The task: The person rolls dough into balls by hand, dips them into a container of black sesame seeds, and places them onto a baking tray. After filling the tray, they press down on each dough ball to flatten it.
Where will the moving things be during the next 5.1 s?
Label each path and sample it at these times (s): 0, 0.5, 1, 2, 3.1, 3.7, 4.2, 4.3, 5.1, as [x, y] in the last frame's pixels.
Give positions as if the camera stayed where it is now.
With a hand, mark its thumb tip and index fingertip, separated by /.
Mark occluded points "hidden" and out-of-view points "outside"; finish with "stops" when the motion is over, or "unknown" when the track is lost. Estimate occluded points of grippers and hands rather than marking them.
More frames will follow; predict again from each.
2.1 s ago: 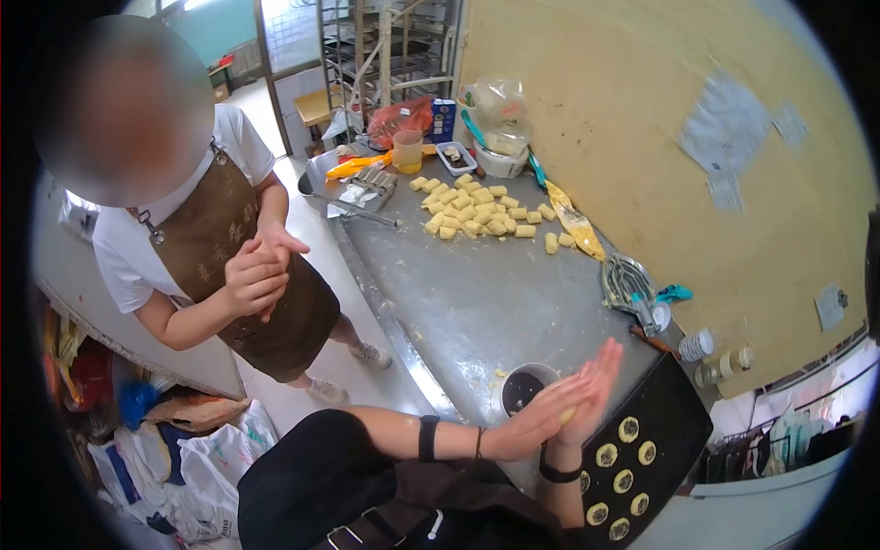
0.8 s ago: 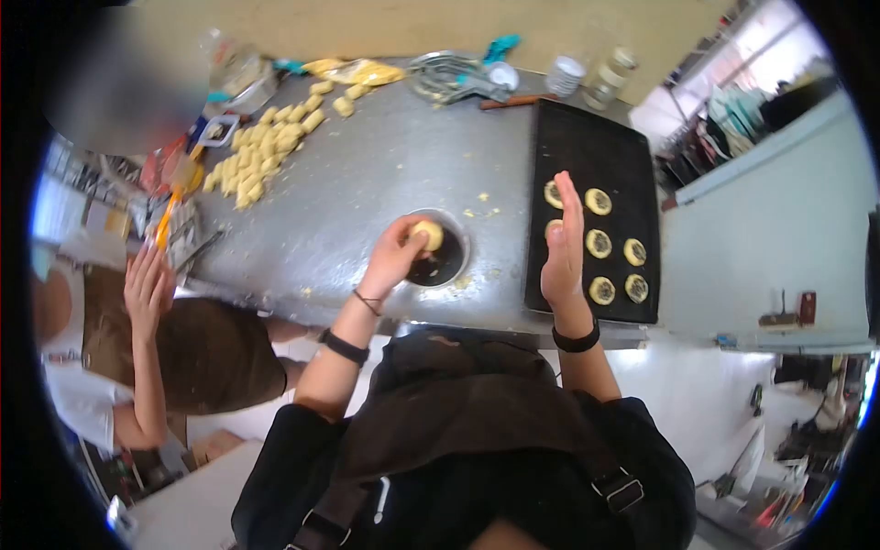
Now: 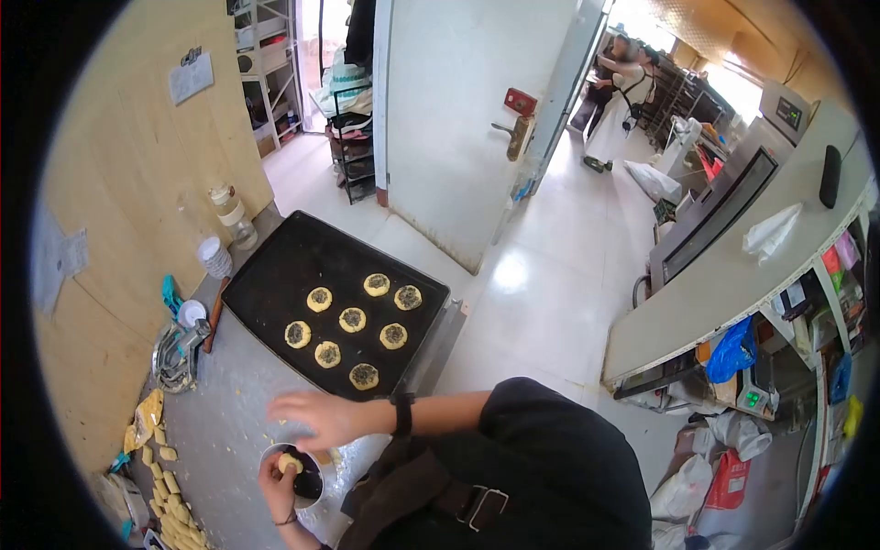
yellow dough ball: [289, 463] [297, 463] [347, 336] hidden [341, 263] stops
left hand: [292, 465]/[281, 452] [280, 462]/[277, 444] [304, 422]/[308, 406] [318, 413]/[326, 410] [304, 432]/[306, 424] outside outside stops
right hand: [307, 445]/[276, 417] [310, 476]/[286, 466] [354, 349]/[338, 331] [323, 262]/[315, 244] [341, 260]/[338, 228] [396, 241]/[381, 238] [324, 400]/[310, 384] [311, 412]/[297, 395] [281, 423]/[274, 408]

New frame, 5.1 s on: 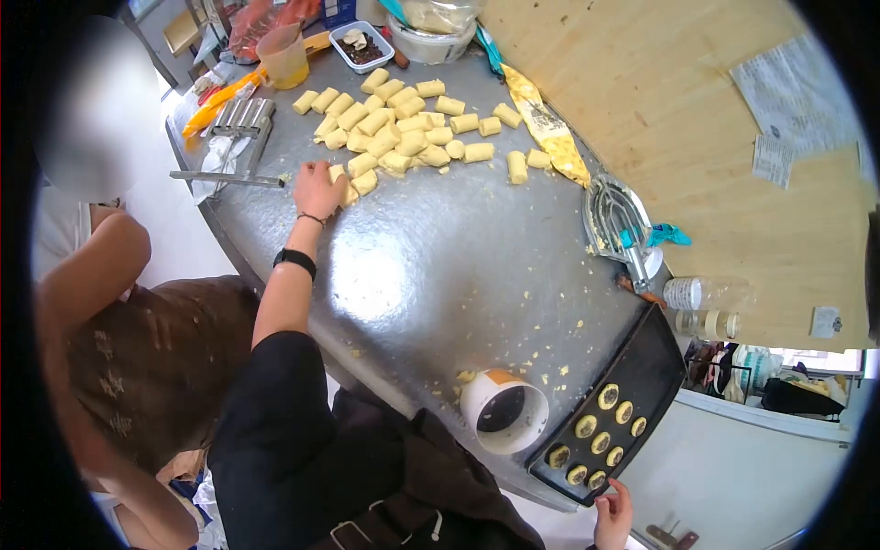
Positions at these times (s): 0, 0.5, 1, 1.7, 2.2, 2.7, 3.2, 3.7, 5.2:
yellow dough piece: [337, 176] [335, 201] [491, 508] outside outside outside outside outside outside
left hand: [345, 180]/[325, 164] [350, 205]/[330, 173] [496, 435]/[514, 422] [457, 462]/[474, 472] [441, 501]/[457, 477] [488, 519]/[505, 492] [501, 504]/[520, 483] [459, 479]/[477, 474] [470, 536]/[481, 485]
right hand: [602, 497]/[610, 483] [595, 511]/[609, 490] [506, 454]/[508, 428] [471, 506]/[477, 479] outside/[485, 538] [517, 546]/[516, 500] [526, 539]/[535, 492] [471, 504]/[475, 476] outside/[526, 523]

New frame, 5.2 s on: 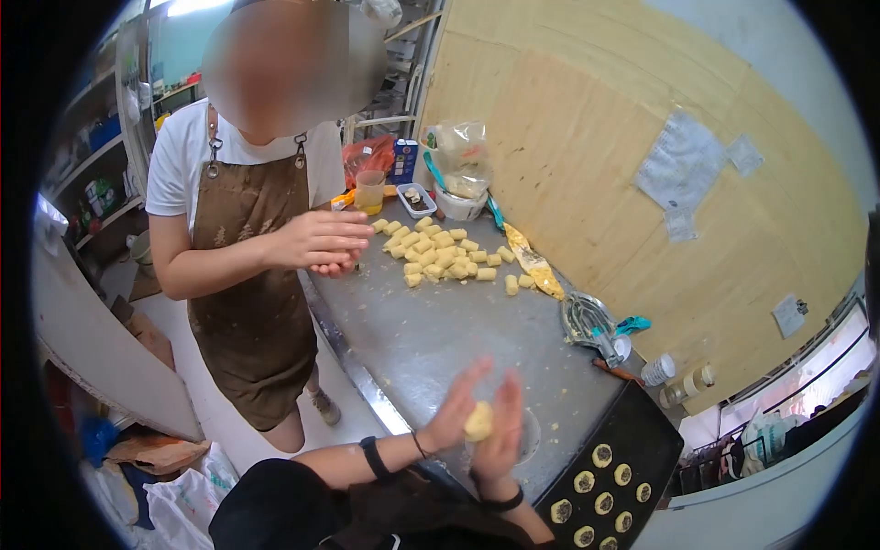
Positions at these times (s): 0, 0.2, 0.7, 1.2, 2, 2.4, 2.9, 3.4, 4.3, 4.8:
yellow dough piece: [477, 421] [489, 421] [478, 412] [499, 408] [457, 415] [439, 418] [431, 418] [424, 425] [453, 413] [474, 416]
left hand: [477, 402]/[485, 364] [481, 410]/[499, 375] [475, 389]/[486, 353] [483, 399]/[504, 389] [441, 388]/[466, 398] [444, 392]/[468, 394] [434, 393]/[440, 405] [426, 401]/[432, 413] [453, 366]/[473, 352] [465, 397]/[489, 391]
right hand: [509, 427]/[518, 379] [527, 397]/[529, 364] [528, 416]/[527, 369] [524, 389]/[526, 356] [445, 413]/[453, 408] [446, 408]/[446, 381] outside/[704, 548] [707, 527]/[737, 529] [444, 418]/[460, 368] [502, 398]/[507, 356]

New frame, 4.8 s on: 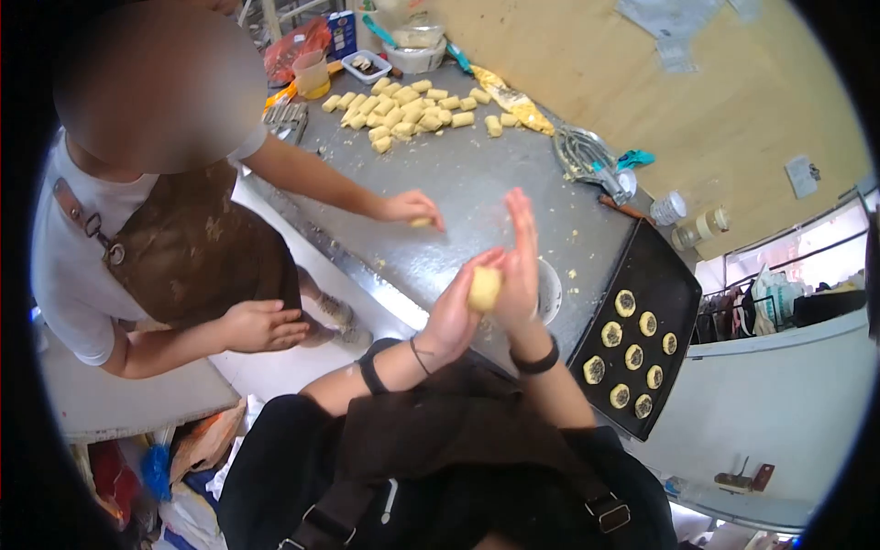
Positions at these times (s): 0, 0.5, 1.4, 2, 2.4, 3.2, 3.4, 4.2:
yellow dough piece: [484, 289] [462, 284] [499, 298] [568, 318] [610, 330] [654, 265] [649, 267] [638, 270]
left hand: [468, 265]/[495, 250] [442, 254]/[473, 252] [494, 299]/[495, 281] [533, 290]/[542, 283] [610, 325]/[601, 302] [592, 333]/[586, 329] [577, 337]/[572, 334] [571, 326]/[566, 327]
right hand: [515, 262]/[509, 203] [482, 259]/[485, 221] [528, 324]/[557, 282] [630, 358]/[657, 339] [623, 349]/[630, 315] [648, 272]/[657, 261] [642, 270]/[654, 251] [642, 271]/[651, 261]

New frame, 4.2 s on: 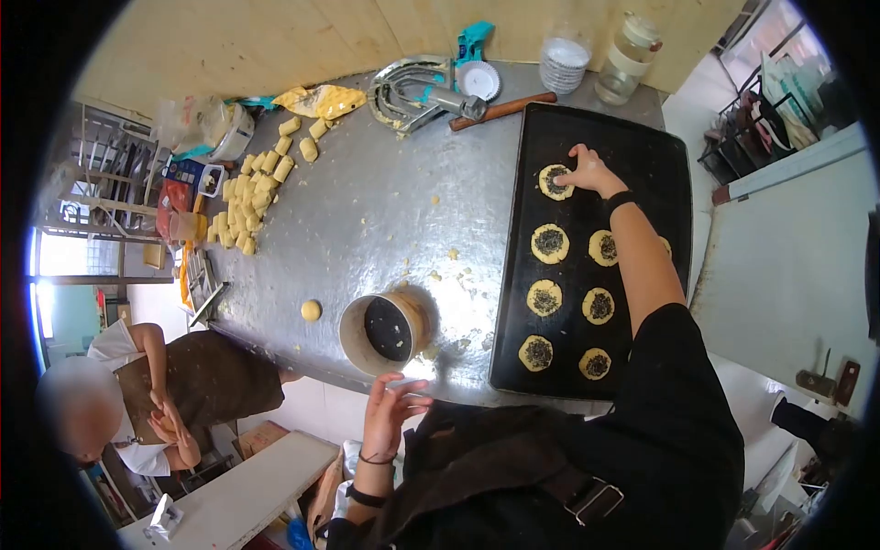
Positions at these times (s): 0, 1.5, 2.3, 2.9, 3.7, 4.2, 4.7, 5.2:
yellow dough ball: [311, 311] hidden [469, 324] [613, 183] [613, 191] stops
yellow dough piece: [308, 148] [308, 148] [308, 148] [308, 148] [308, 148] [311, 146] [315, 208] [334, 323]
left hand: [389, 386]/[400, 377] [382, 348]/[391, 340] [426, 374]/[451, 350] [433, 388]/[442, 381] [302, 338]/[312, 331] [319, 150]/[294, 130] [297, 168]/[306, 164] [296, 407]/[306, 398]
right hand: [558, 181]/[573, 154] [412, 466]/[409, 431] [467, 389]/[468, 351] [603, 186]/[617, 159] [615, 190]/[631, 172] [660, 265]/[691, 228] [417, 326]/[452, 270] [293, 443]/[276, 419]

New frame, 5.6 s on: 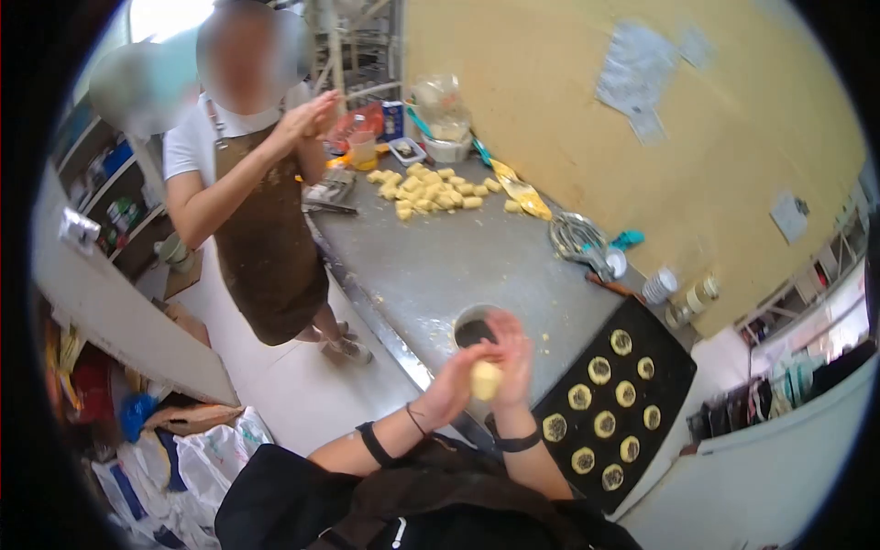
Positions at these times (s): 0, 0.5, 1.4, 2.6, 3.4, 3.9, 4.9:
yellow dough piece: [485, 379] [528, 399] [478, 302] [473, 298] [513, 333] [533, 351] hidden
left hand: [467, 350]/[499, 346] [515, 402]/[533, 351] [471, 270]/[486, 243] [460, 293]/[481, 299] [493, 343]/[497, 338] [510, 333]/[516, 334] [526, 393]/[519, 394]
right hand: [525, 340]/[504, 312] [564, 344]/[567, 299] [495, 296]/[507, 269] [496, 260]/[509, 234] [550, 349]/[567, 330] [531, 359]/[541, 338] [665, 368]/[676, 362]

